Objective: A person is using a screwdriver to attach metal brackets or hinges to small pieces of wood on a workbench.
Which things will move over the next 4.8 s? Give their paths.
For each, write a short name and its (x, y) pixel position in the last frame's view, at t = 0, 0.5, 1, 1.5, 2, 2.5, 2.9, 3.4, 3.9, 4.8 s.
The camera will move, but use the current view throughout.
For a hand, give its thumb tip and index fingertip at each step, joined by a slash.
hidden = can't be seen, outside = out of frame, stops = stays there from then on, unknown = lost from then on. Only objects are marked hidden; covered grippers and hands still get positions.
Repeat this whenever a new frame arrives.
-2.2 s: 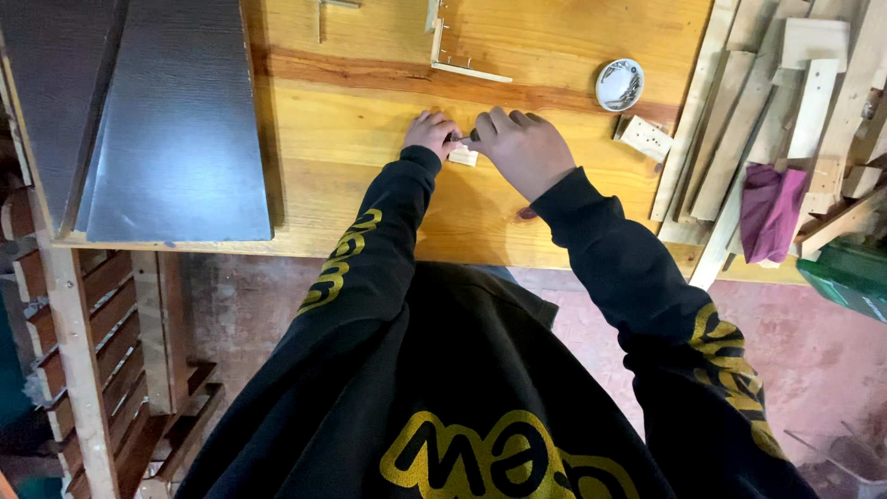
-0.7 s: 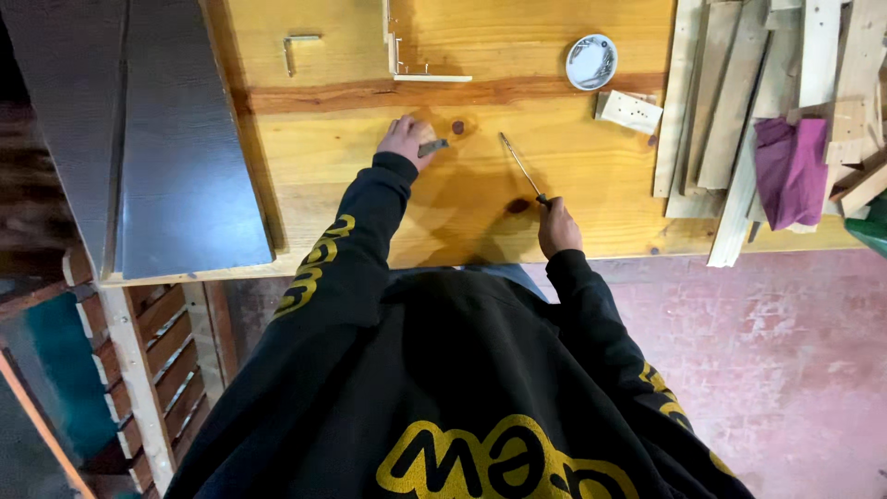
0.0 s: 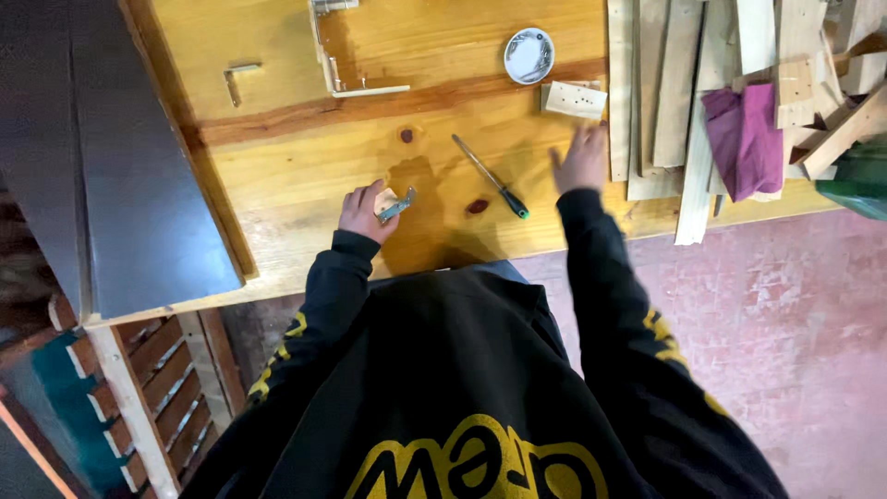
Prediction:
small wood block with metal bracket: (389, 204) (389, 228) (373, 226) (367, 208) (356, 206) (367, 203) stops
rectangular wood block with drilled holes: (577, 100) (572, 97) (513, 136) (414, 197) (407, 181) (388, 176) (387, 187) stops
left hand: (396, 214)/(383, 180) (394, 238)/(382, 229) (380, 235)/(368, 228) (371, 214)/(362, 202) (361, 217)/(348, 189) (372, 216)/(359, 183) (374, 212)/(358, 173) (374, 213)/(361, 173) (380, 212)/(364, 182) (409, 234)/(393, 201)
right hand: (551, 151)/(579, 129) (583, 120)/(589, 107) (532, 155)/(534, 128) (436, 205)/(420, 181) (400, 193)/(421, 168) (409, 204)/(408, 161) (405, 201)/(402, 162) (401, 201)/(392, 185) (399, 200)/(395, 202) (403, 199)/(395, 196)

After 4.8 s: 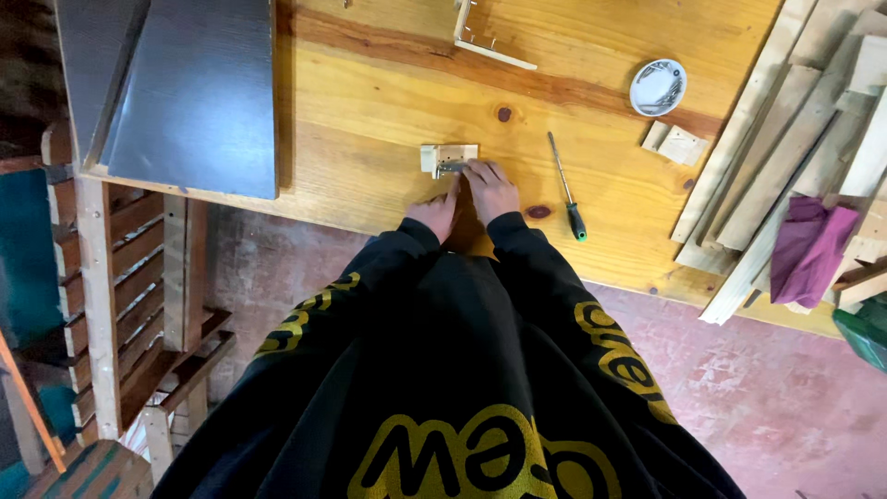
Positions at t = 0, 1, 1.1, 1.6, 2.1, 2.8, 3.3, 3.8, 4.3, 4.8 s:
left hand: (460, 211)/(458, 172) (448, 209)/(454, 168) (446, 208)/(455, 170) (451, 203)/(455, 166) (454, 192)/(458, 175) (444, 189)/(452, 161) (445, 190)/(453, 160) (454, 197)/(457, 171) (451, 197)/(457, 170) (444, 203)/(451, 191)
right hand: (471, 174)/(464, 168) (469, 175)/(462, 168) (468, 172)/(461, 166) (469, 171)/(466, 138) (481, 174)/(479, 144) (667, 101)/(662, 93) (671, 89)/(657, 92) (512, 168)/(513, 162) (469, 177)/(466, 172) (460, 172)/(462, 172)

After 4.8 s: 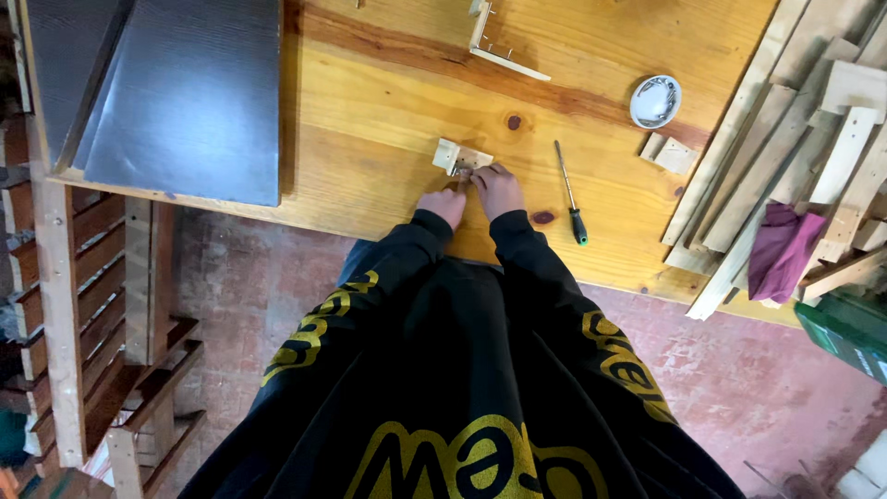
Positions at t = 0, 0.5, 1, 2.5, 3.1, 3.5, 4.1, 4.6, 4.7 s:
screwdriver with black and green handle: (570, 194) (570, 194) (570, 194) (519, 201) (518, 195) (507, 178) stops
left hand: (457, 207)/(462, 194) (459, 201)/(458, 202) (474, 181)/(470, 163) (474, 172)/(474, 162) stops
right hand: (471, 175)/(472, 176) (477, 173)/(476, 173) (480, 173)/(478, 170) (538, 221)/(538, 208) (531, 209)/(533, 200) (524, 187)/(524, 180) (521, 189)/(524, 187) stops

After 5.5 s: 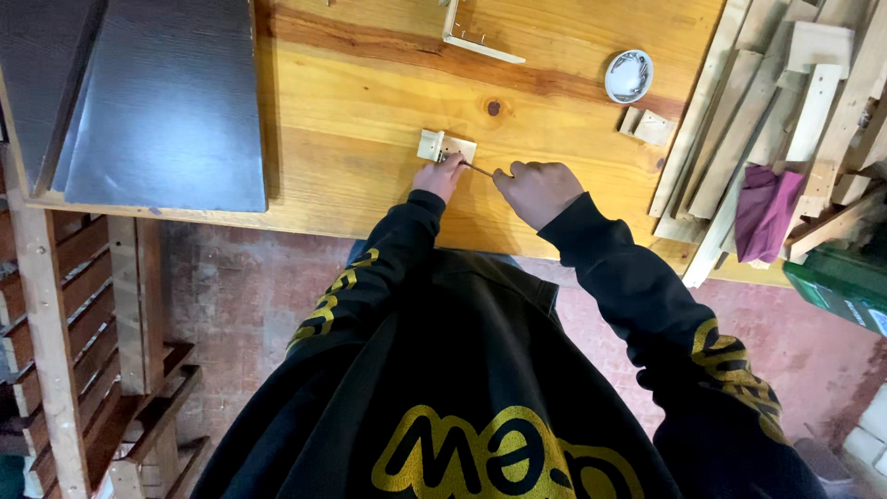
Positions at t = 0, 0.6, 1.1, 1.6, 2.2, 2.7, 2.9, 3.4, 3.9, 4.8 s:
right hand: (513, 182)/(505, 181) (507, 182)/(510, 187) (503, 188)/(502, 152) (503, 175)/(508, 172) (496, 178)/(498, 185) (496, 167)/(502, 170) (502, 163)/(519, 173) (514, 182)/(505, 176) (509, 181)/(519, 155) (502, 169)/(508, 163)

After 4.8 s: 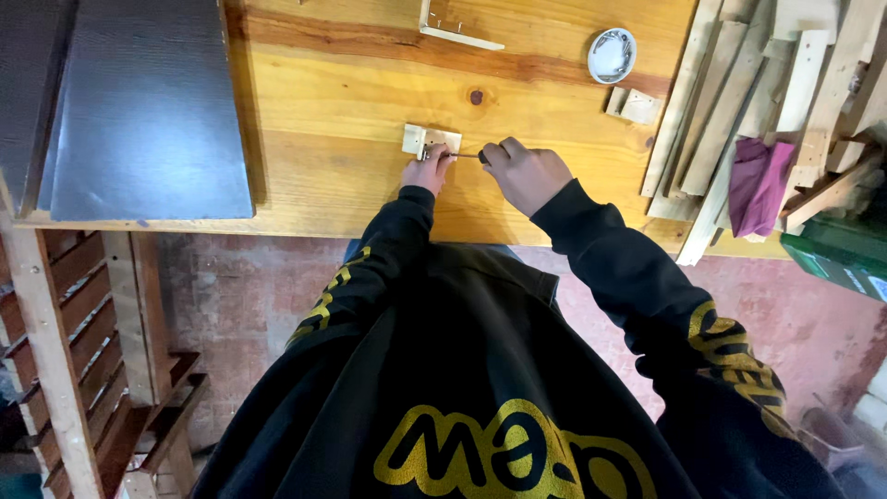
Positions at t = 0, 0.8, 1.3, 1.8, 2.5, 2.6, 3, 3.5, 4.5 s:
screwdriver with black and green handle: (480, 157) (470, 162) (480, 159) (478, 161) (473, 155) (474, 154) (474, 156) (497, 168) (552, 174)
left hand: (453, 158)/(449, 154) (453, 157)/(450, 155) (452, 155)/(450, 153) (451, 155)/(448, 152) (450, 150)/(447, 148) (451, 152)/(449, 148) (452, 152)/(451, 149) (450, 149)/(444, 155) (461, 209)/(476, 191)
right hand: (485, 163)/(491, 156) (496, 173)/(483, 165) (487, 174)/(497, 155) (490, 166)/(497, 174) (498, 160)/(495, 167) (497, 159)/(497, 167) (486, 164)/(496, 173) (506, 173)/(525, 188) (617, 96)/(618, 104)

